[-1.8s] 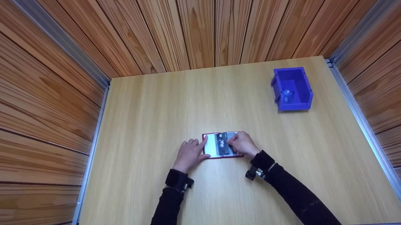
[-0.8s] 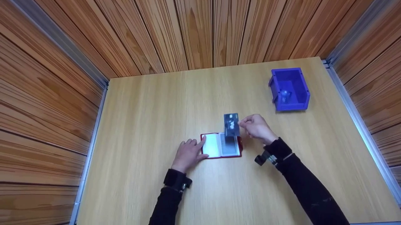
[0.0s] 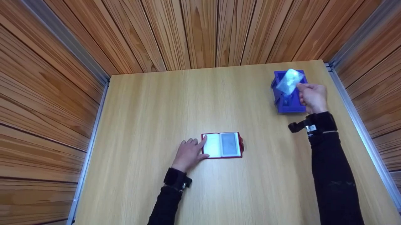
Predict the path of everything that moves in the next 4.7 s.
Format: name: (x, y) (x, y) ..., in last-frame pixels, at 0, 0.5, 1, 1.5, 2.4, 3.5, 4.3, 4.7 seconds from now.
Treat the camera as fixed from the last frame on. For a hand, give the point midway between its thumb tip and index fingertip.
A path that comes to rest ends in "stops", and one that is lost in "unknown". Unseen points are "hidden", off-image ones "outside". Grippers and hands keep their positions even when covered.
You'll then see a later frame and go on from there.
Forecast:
black VIP card: (290, 82) (303, 87) (300, 93) (293, 97) stops
right hand: (298, 86) (311, 93) (307, 97) (299, 101) (298, 104) (301, 106) (277, 99) (245, 123)

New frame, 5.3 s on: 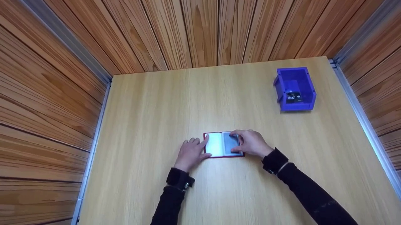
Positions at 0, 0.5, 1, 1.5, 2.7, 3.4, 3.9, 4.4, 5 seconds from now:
black VIP card: (231, 144) (231, 144) (231, 143) (230, 144) (214, 144) stops
right hand: (234, 143) (236, 143) (236, 144) (235, 143) (222, 148) (221, 148) (228, 143) (224, 145) (224, 145)

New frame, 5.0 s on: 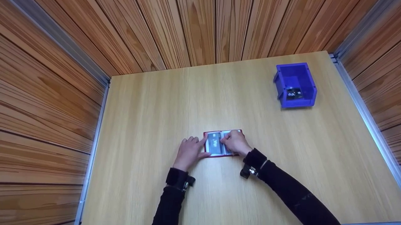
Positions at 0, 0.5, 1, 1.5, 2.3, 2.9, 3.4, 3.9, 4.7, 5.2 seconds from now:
black VIP card: (215, 144) (222, 143) (231, 142) (231, 141) (277, 76) (309, 84) (299, 91) (297, 94) stops
right hand: (225, 144) (231, 143) (240, 141) (241, 139) (288, 78) (316, 89) (306, 96) (303, 98) stops

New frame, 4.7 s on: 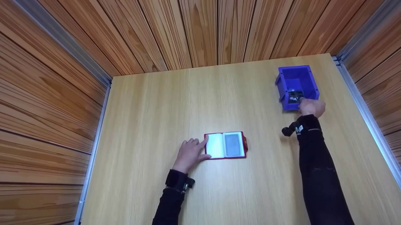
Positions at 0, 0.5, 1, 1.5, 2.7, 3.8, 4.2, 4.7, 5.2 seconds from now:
right hand: (303, 101) (304, 100) (297, 93) (251, 117) (238, 145) (240, 145) (241, 140) (237, 138) (229, 142)

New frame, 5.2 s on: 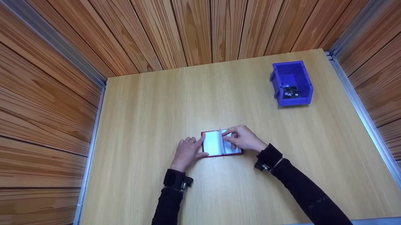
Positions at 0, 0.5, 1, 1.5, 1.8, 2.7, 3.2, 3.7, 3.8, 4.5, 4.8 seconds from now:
plain black chip card: (222, 142) (213, 143) (213, 143) (214, 143) (214, 143) (213, 143) (215, 143) (224, 141) (226, 141) (239, 117) (255, 99)
right hand: (226, 139) (221, 146) (220, 147) (223, 142) (226, 141) (222, 144) (224, 144) (234, 141) (235, 141) (250, 118) (266, 101)

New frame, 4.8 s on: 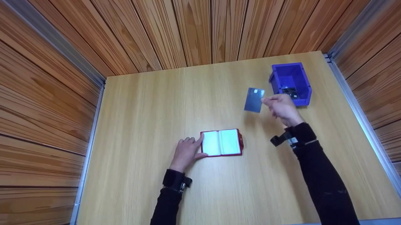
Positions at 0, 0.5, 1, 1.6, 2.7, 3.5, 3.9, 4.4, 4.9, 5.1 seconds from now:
plain black chip card: (254, 100) (293, 79) (306, 89) (295, 93) (289, 94) stops
right hand: (265, 102) (302, 84) (315, 93) (302, 98) (298, 99) (290, 93) (251, 110) (232, 134) (233, 143) (235, 143)

